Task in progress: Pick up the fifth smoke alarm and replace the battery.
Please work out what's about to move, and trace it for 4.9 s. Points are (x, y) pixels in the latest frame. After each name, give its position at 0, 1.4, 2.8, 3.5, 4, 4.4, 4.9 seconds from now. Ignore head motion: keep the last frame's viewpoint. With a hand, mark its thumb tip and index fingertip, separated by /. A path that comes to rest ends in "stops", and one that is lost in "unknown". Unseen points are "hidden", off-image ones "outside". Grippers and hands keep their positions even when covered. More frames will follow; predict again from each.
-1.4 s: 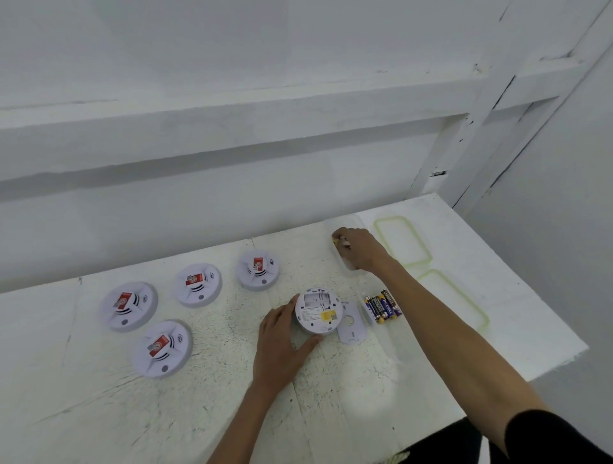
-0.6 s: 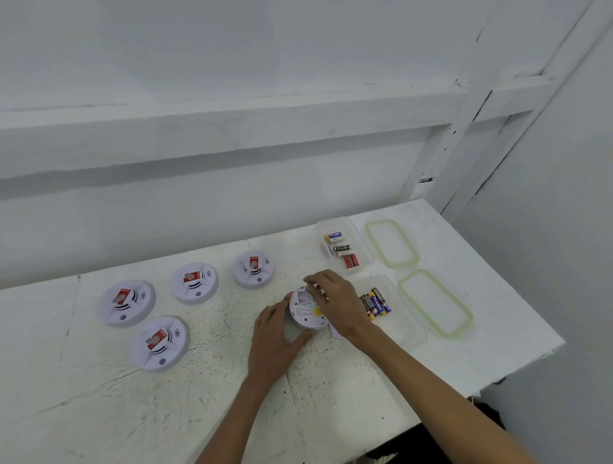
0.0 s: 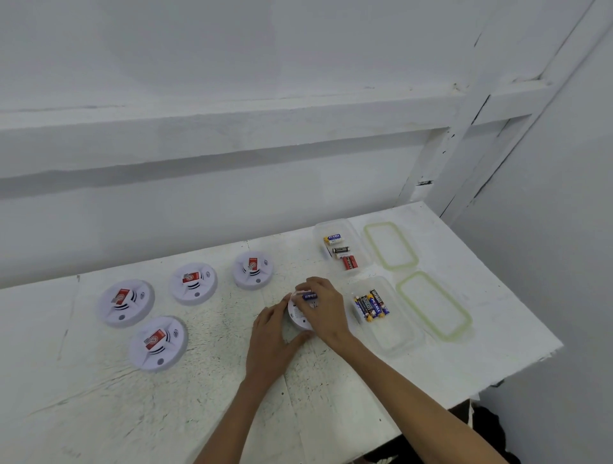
round white smoke alarm: (303, 311) (311, 308) (301, 311) (300, 310) (294, 311) (279, 318) (278, 318)
white alarm mounting plate: (337, 320) (337, 320) (337, 320) (337, 320) (337, 320) (334, 316) (322, 318)
blue and yellow AA battery: (308, 297) (304, 295) (304, 295) (296, 304) (286, 307) (267, 313) (265, 313)
blue and yellow AA battery: hidden (330, 248) (307, 295) (302, 305) (292, 308) (273, 315) (272, 314)
left hand: (311, 327)/(288, 296) (312, 328)/(289, 296) (313, 328)/(287, 299) (306, 328)/(287, 296) (307, 326)/(285, 295) (294, 341)/(260, 301) (294, 340)/(264, 304)
right hand: (295, 296)/(299, 290) (337, 255)/(327, 232) (306, 303)/(309, 291) (287, 320)/(302, 288) (288, 323)/(296, 295) (324, 332)/(330, 311) (320, 334)/(325, 324)

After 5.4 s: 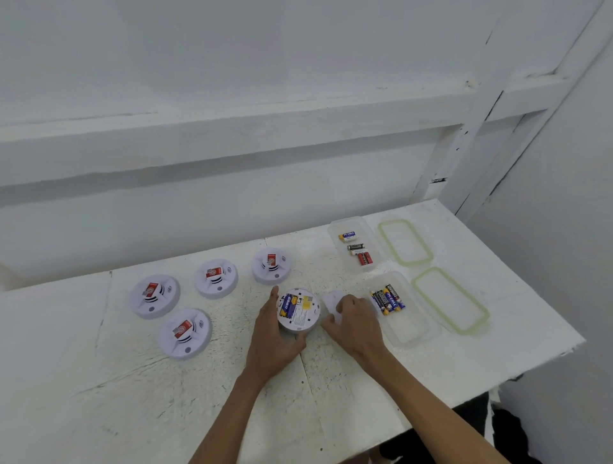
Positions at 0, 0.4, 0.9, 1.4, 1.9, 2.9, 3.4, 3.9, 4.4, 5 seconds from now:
white alarm mounting plate: (333, 303) (305, 303) (297, 307) (297, 306) (298, 304) hidden hidden hidden hidden hidden
right hand: (330, 315)/(341, 312) (307, 318)/(309, 281) (302, 322)/(296, 280) (298, 319)/(300, 280) (310, 304)/(307, 285) (321, 300)/(315, 300) stops

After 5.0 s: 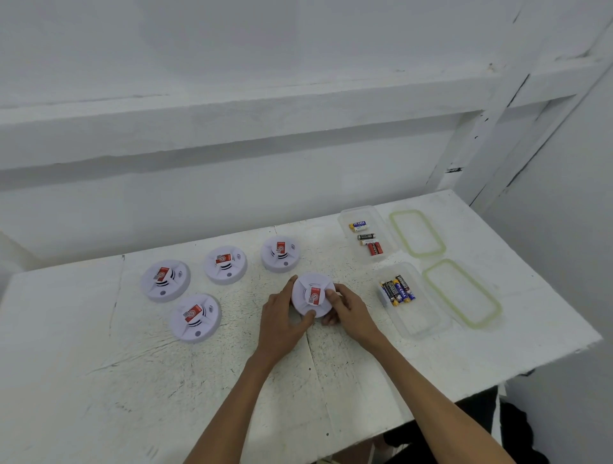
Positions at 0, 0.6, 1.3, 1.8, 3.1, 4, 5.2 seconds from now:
round white smoke alarm: (313, 295) (313, 295) (314, 296) (314, 296) (314, 297) (313, 297) (276, 297)
left hand: (314, 310)/(295, 277) (315, 310)/(295, 277) (297, 297)/(296, 278) (297, 298)/(295, 278) (296, 298)/(296, 278) (296, 298)/(295, 278) (292, 316)/(259, 289)
right hand: (329, 289)/(322, 289) (328, 289)/(321, 289) (329, 290)/(322, 294) (329, 290)/(322, 295) (328, 291)/(323, 296) (328, 290)/(322, 295) (292, 292)/(293, 289)

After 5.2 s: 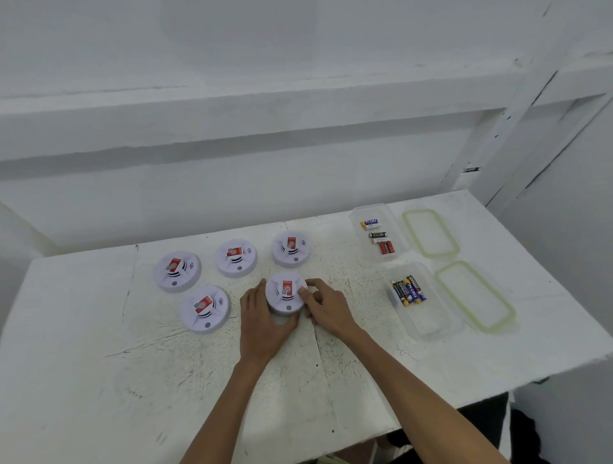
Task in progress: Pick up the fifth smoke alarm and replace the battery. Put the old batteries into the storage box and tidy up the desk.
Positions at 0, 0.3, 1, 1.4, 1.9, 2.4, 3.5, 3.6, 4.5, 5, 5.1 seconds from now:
small clear green-rimmed lid: (431, 233) (431, 233) (431, 233) (431, 233) (430, 214) (383, 217) (386, 226) stops
left hand: (301, 312)/(269, 283) (300, 313)/(270, 284) (354, 265)/(350, 246) (382, 259)/(375, 235) (382, 257)/(369, 231) (361, 232)/(372, 229) (375, 244)/(367, 233) (373, 245)/(369, 235) (383, 212)/(367, 205) (376, 213)/(350, 213) (369, 225)/(354, 228)
right hand: (302, 288)/(303, 285) (301, 290)/(303, 282) (362, 256)/(355, 253) (437, 241)/(458, 231) (440, 226)/(447, 212) (376, 244)/(379, 226) (399, 230)/(407, 219) (399, 230)/(406, 219) (405, 252)/(402, 219) (410, 251)/(412, 218) (421, 249)/(423, 224)

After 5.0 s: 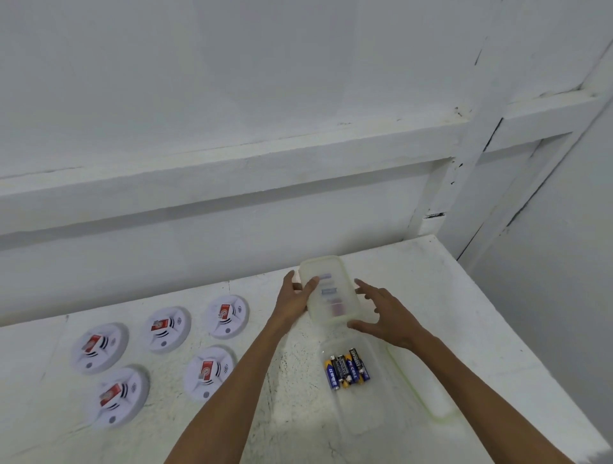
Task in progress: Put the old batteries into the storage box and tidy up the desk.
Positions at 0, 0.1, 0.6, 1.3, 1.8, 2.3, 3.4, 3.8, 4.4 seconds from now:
large clear green-rimmed lid: (425, 380) (425, 380) (427, 376) (356, 393) (357, 398) (361, 393) (359, 395) (360, 394) (361, 406)
left hand: (316, 277)/(296, 272) (309, 290)/(299, 290) (326, 364)/(326, 349) (318, 364)/(331, 379) (330, 389)/(325, 374) (330, 382)/(319, 371) (330, 371)/(316, 364) (335, 385)/(323, 381) (339, 397)/(340, 347)
right hand: (349, 324)/(357, 280) (362, 320)/(369, 287) (419, 369)/(452, 350) (323, 408)/(342, 376) (373, 384)/(388, 377) (369, 379)/(386, 368) (376, 374)/(383, 365) (379, 372)/(384, 367) outside/(383, 358)

